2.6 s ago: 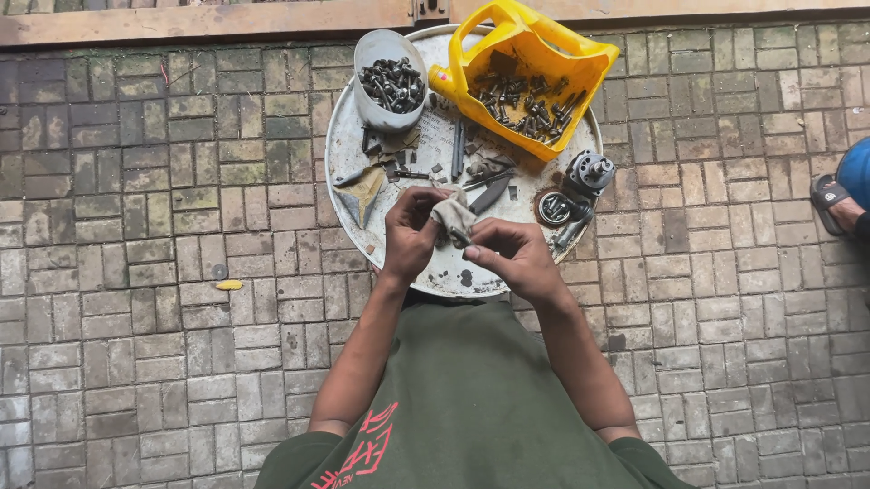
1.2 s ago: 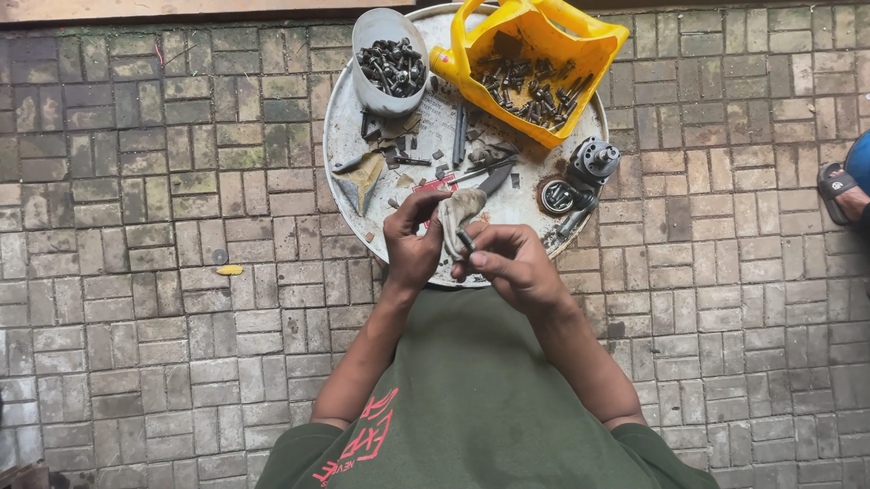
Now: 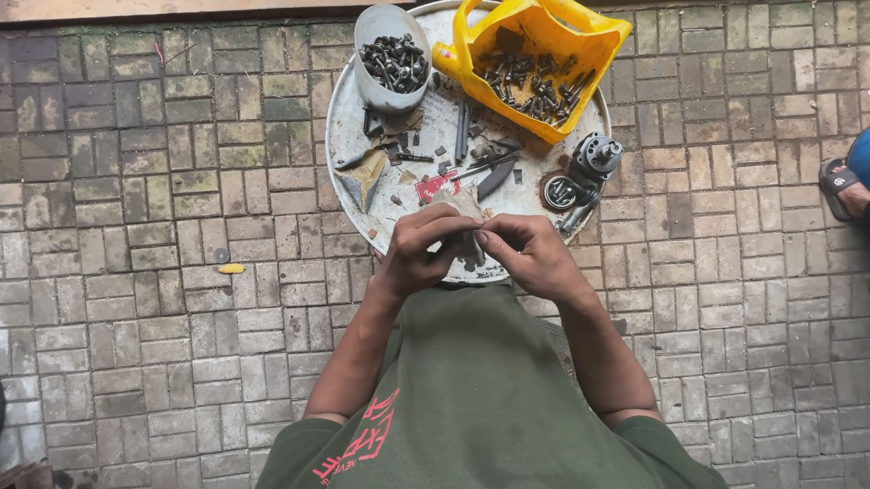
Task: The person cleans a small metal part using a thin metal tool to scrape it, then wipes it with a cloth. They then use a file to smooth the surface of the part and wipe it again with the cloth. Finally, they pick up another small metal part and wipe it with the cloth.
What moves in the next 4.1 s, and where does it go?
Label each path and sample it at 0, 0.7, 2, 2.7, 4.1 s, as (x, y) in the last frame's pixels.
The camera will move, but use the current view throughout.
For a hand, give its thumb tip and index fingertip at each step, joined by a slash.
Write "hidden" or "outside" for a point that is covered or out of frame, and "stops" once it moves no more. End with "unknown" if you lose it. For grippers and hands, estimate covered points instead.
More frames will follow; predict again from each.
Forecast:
dirty grey cloth: (462, 220) (467, 224) (469, 273) (440, 250) (474, 243)
left hand: (468, 226)/(482, 226) (460, 233)/(468, 238) (469, 257)/(460, 272) (425, 249)/(434, 239) (472, 225)/(465, 259)
right hand: (474, 229)/(465, 241) (484, 240)/(492, 266) (484, 249)/(513, 284) (509, 234)/(500, 271) (488, 242)/(510, 256)

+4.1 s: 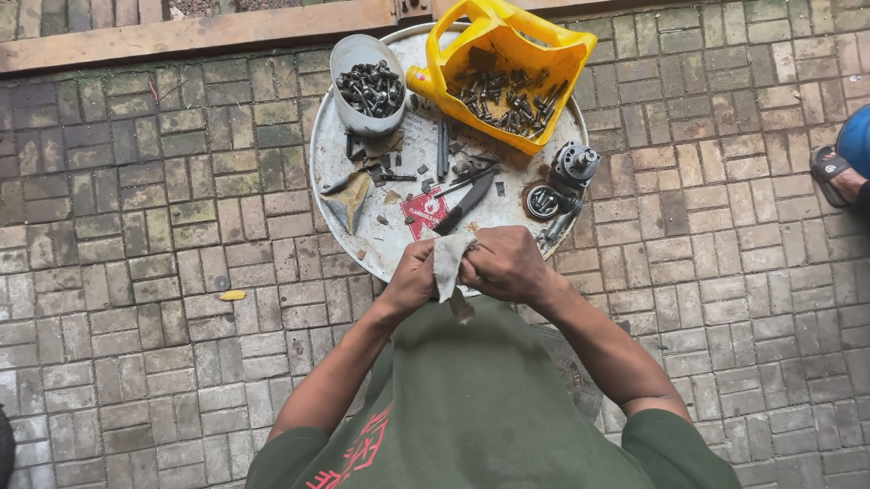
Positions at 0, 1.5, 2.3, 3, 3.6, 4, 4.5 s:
dirty grey cloth: (450, 261) (427, 236) (392, 204) (382, 222) (386, 230) (368, 220) (368, 204)
left hand: (446, 243)/(443, 277) (434, 245)/(428, 259) (395, 232)/(393, 220) (372, 250)/(376, 246) (391, 259)/(389, 259) (384, 246)/(375, 253) (370, 182)/(374, 173)
right hand: (462, 259)/(486, 271) (457, 243)/(481, 272) (555, 214)/(557, 212) (542, 219)/(550, 212) (476, 256)/(482, 262) (470, 250)/(477, 258) (475, 248)/(481, 258)

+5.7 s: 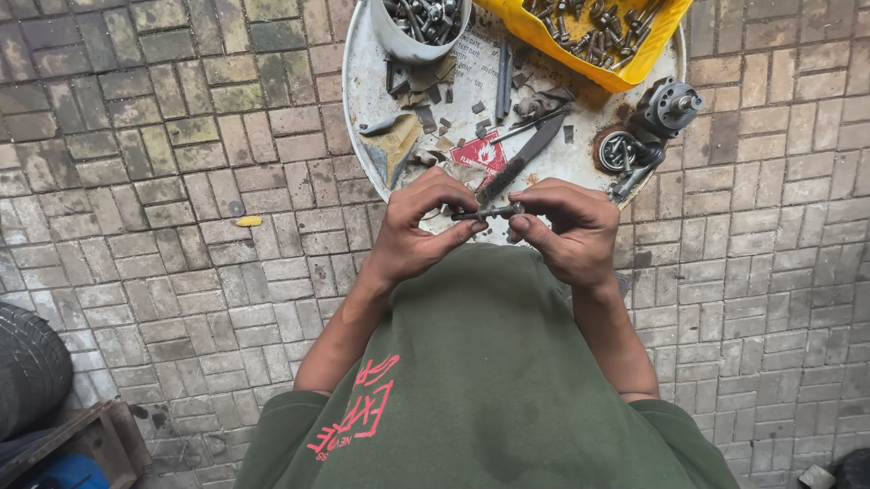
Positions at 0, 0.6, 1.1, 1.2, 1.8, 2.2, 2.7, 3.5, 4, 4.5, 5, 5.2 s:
dark stepped metal spool: (487, 212) (482, 221) (410, 163) (408, 163) (413, 162) (426, 163) (453, 162) (473, 196) (495, 216) (489, 201) (485, 199) (484, 220)
black-handled knife: (522, 158) (522, 158) (527, 153) (526, 155) (535, 183) stops
small dark sandpaper scrap: hidden hidden hidden hidden hidden (486, 141) (502, 176) (503, 211) (508, 217) (498, 200) (498, 205) (512, 231)
left hand: (484, 221)/(479, 210) (485, 229)/(483, 200) (406, 176)/(408, 160) (402, 171)/(407, 160) (405, 170)/(410, 166) (422, 173)/(426, 164) (443, 171)/(461, 161) (466, 205)/(495, 209) (490, 225)/(508, 232) (479, 209)/(507, 200) (477, 198)/(509, 201) (481, 225)/(486, 249)
right hand: (510, 220)/(514, 200) (505, 232)/(505, 216) (495, 196)/(499, 174) (496, 198)/(501, 176) (482, 143)/(487, 129) (475, 146)/(480, 145) (511, 177)/(517, 170) (511, 213)/(515, 201) (520, 211)/(522, 202) (495, 200)/(502, 197) (502, 207)/(510, 204) (517, 227)/(520, 219)

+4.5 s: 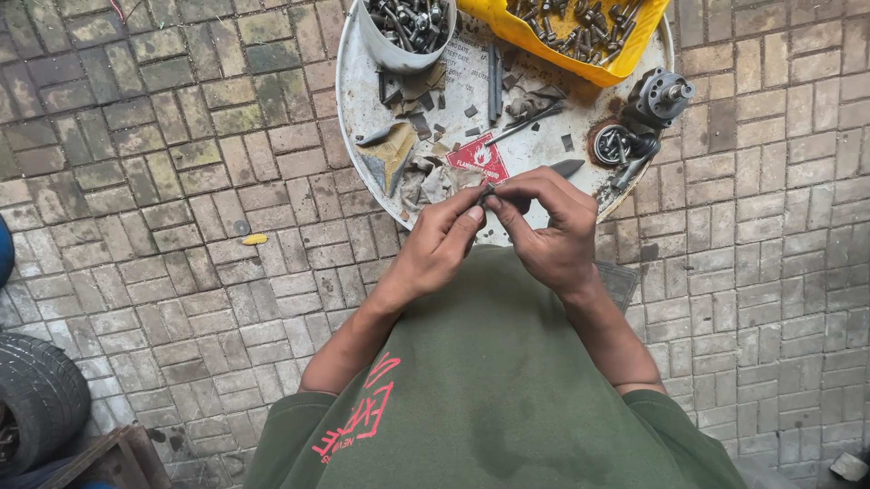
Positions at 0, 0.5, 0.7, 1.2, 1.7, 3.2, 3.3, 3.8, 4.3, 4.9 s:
dirty grey cloth: (442, 182) (442, 182) (442, 182) (442, 182) (442, 182) (442, 166) (446, 172) (416, 137) (426, 158) (444, 183)
dark stepped metal spool: (485, 198) (482, 197) (484, 218) (495, 235) (426, 168) (413, 184) hidden hidden hidden hidden
small dark sandpaper scrap: (491, 194) (491, 199) (506, 223) (500, 231) hidden hidden hidden hidden hidden hidden
left hand: (474, 205)/(501, 194) (470, 193)/(502, 195) (476, 219)/(483, 244) (487, 238)/(473, 259) (419, 175)/(441, 181) (435, 189)/(417, 168) (442, 202)/(425, 172) (418, 165)/(417, 172) (410, 136)/(425, 150) (444, 191)/(444, 208)
right hand: (488, 194)/(494, 190) (495, 200)/(502, 197) (510, 219)/(513, 210) (506, 220)/(505, 219) (516, 182)/(519, 181) (526, 168)/(528, 160) (523, 168)/(526, 162) (516, 174)/(521, 171) (502, 162)/(504, 140) (452, 211)/(448, 184)

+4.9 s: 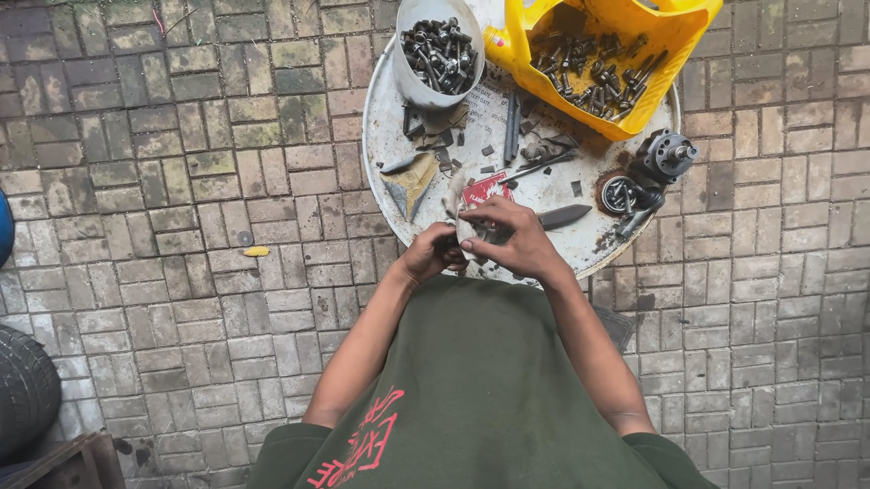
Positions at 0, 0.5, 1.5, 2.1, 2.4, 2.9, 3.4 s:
dirty grey cloth: (461, 217) (455, 213) (446, 150) (433, 153) (437, 154) (429, 148) (404, 144)
dark stepped metal spool: hidden (466, 231) (430, 170) hidden hidden hidden (364, 176)
left hand: (456, 224)/(454, 241) (466, 240)/(454, 255) (449, 180)/(453, 149) (458, 207)/(460, 176) (438, 197)/(440, 189) (445, 181)/(448, 181) (378, 182)/(377, 180)
right hand: (464, 244)/(463, 219) (473, 238)/(470, 218) (534, 204)/(536, 195) (521, 209)/(523, 201) (506, 229)/(529, 210) (526, 237)/(523, 215) (531, 226)/(532, 209)

